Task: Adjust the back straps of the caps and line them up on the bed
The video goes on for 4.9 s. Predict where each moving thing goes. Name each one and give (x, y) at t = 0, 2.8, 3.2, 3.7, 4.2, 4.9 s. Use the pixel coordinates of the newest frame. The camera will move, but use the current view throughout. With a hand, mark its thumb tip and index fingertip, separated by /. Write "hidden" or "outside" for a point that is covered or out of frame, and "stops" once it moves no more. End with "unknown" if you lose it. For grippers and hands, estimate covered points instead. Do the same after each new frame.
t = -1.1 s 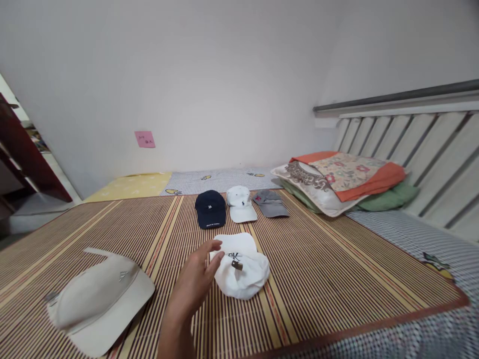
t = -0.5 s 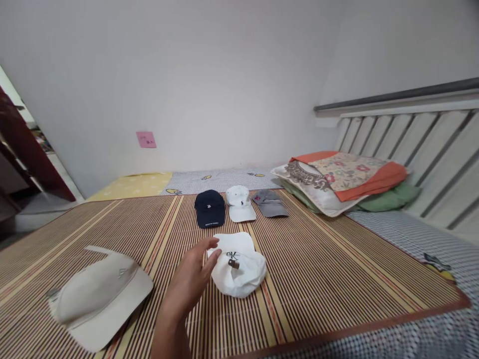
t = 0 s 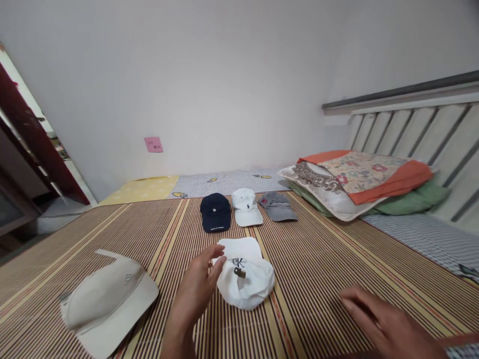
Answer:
left hand: (223, 256)/(226, 249) (224, 254)/(226, 250) (227, 253)/(229, 250) (237, 258)/(239, 254) (232, 270)/(239, 264) (221, 270)/(226, 271)

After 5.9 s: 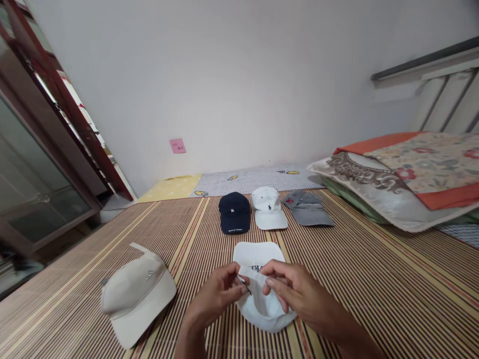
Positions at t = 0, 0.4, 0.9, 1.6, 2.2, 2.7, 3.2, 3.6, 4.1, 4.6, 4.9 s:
white CK logo cap: (262, 287) (264, 287) (265, 287) (266, 287) (265, 288) (266, 291) stops
left hand: (253, 288)/(248, 286) (247, 295)/(244, 283) (247, 295)/(246, 286) (249, 296)/(249, 284) (254, 295)/(250, 286) (254, 293)/(254, 290) (255, 289)/(252, 287) (256, 297)/(256, 287) (259, 292)/(255, 287) (254, 282)/(252, 284) (245, 284)/(239, 285)
right hand: (264, 279)/(256, 283) (264, 279)/(259, 290) (266, 281)/(263, 293) (269, 285)/(267, 297) (266, 286)/(260, 294) (268, 288)/(259, 297) (266, 286)/(259, 295) (270, 286)/(263, 294) (267, 295)/(260, 298) (288, 271)/(287, 280) (296, 299)/(290, 290)

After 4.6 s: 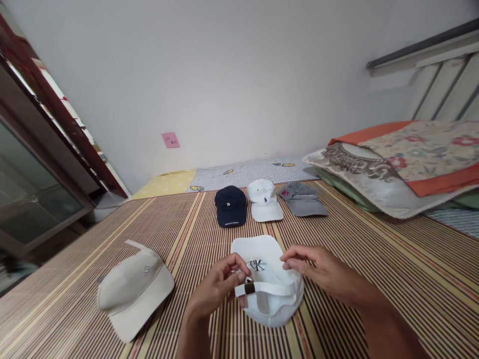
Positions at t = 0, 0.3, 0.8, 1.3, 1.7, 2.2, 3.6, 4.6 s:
left hand: (250, 273)/(247, 275) (241, 276)/(235, 277) (239, 277)/(233, 282) (243, 274)/(237, 276) (242, 276)/(239, 272) (248, 285)/(247, 271) (248, 280)/(249, 271) (248, 276)/(249, 272)
right hand: (283, 261)/(281, 270) (291, 287)/(284, 279) (293, 279)/(289, 281) (287, 279)/(283, 279) (273, 281)/(277, 290) (272, 281)/(281, 292) (271, 276)/(278, 287) (272, 269)/(276, 282)

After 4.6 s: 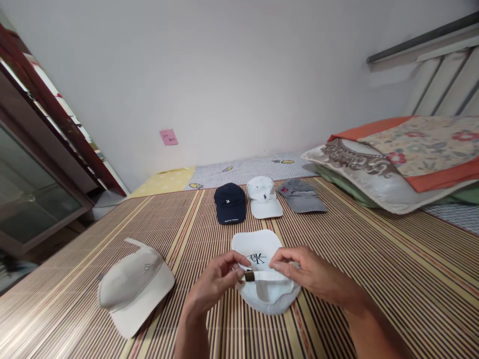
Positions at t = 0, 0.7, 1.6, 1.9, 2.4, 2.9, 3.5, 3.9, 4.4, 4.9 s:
left hand: (248, 272)/(249, 268) (252, 278)/(242, 276) (252, 285)/(246, 273) (247, 281)/(245, 273) (249, 279)/(245, 277) (250, 280)/(245, 277) (245, 270)/(244, 275) (244, 264)/(238, 276) (245, 275)/(244, 267) (231, 264)/(237, 254)
right hand: (272, 265)/(276, 277) (291, 273)/(287, 273) (286, 270)/(280, 275) (287, 270)/(282, 275) (286, 266)/(281, 271) (286, 265)/(284, 271) (288, 265)/(284, 272) (288, 265)/(284, 271) (285, 268)/(280, 266) (289, 271)/(280, 264)

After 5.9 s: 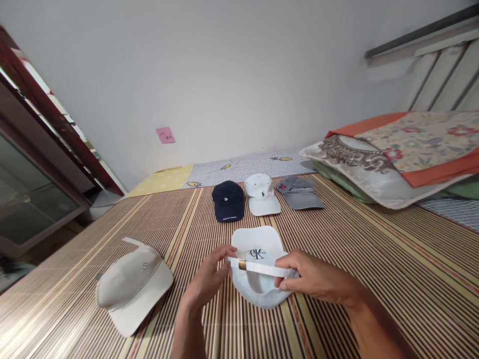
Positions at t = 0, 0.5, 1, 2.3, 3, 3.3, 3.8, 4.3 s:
white CK logo cap: (260, 267) (262, 268) (263, 269) (271, 277) (290, 280) (290, 279) (282, 276) (284, 276)
left hand: (233, 260)/(235, 264) (228, 261)/(235, 259) (228, 262)/(237, 259) (227, 244)/(232, 240) (241, 247)/(251, 235) (240, 246)/(251, 241) (233, 243)/(241, 234) (240, 239)/(266, 236)
right hand: (285, 287)/(278, 290) (298, 254)/(284, 248) (287, 259)/(282, 263) (316, 240)/(296, 235) (338, 224)/(294, 218) (325, 217)/(285, 218) (309, 221)/(271, 227) (317, 222)/(276, 222)

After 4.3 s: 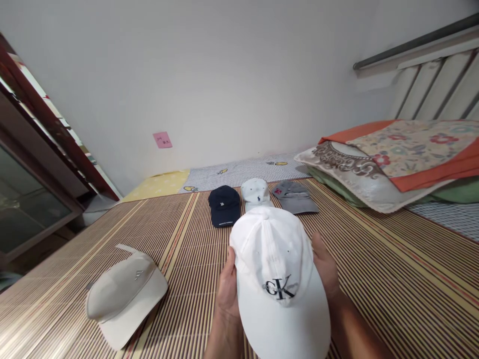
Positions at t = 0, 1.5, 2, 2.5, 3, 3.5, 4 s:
white CK logo cap: (279, 282) (278, 291) (278, 291) (286, 280) (278, 282) (271, 279) (260, 267)
left hand: (236, 245)/(262, 241) (204, 261)/(247, 251) (207, 260)/(247, 250) (241, 244)/(258, 239) (234, 245)/(249, 242) (229, 245)/(243, 237) (220, 245)/(232, 234)

